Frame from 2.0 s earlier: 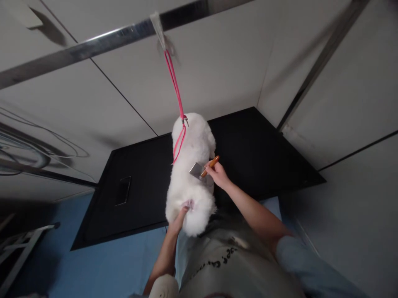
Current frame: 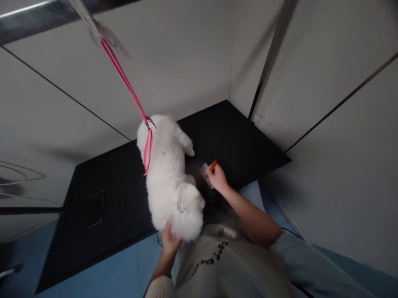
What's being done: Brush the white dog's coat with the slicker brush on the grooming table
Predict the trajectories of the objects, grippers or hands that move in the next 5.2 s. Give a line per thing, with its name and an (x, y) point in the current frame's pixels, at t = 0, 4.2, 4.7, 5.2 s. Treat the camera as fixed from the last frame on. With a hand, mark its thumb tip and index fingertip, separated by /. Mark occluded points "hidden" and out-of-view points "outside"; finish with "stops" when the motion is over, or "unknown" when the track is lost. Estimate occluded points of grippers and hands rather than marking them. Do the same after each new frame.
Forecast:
slicker brush with wooden handle: (210, 172) (244, 204) (226, 198) (245, 189)
fluffy white dog: (169, 175) hidden (179, 155) (186, 129)
right hand: (201, 175)/(204, 174) (238, 206)/(239, 205) (237, 193)/(237, 192) (248, 188)/(247, 187)

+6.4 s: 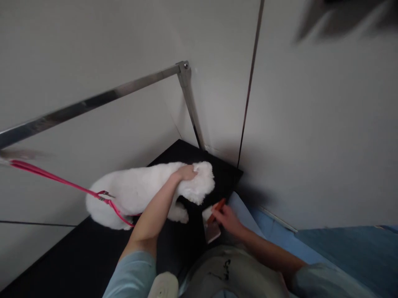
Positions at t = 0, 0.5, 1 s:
slicker brush with wooden handle: (213, 217) (206, 194) (215, 190)
left hand: (197, 173)/(194, 174) (202, 165)/(200, 168) (204, 166)/(199, 170)
right hand: (212, 210)/(214, 213) (208, 206)/(202, 204) (217, 197)/(205, 191)

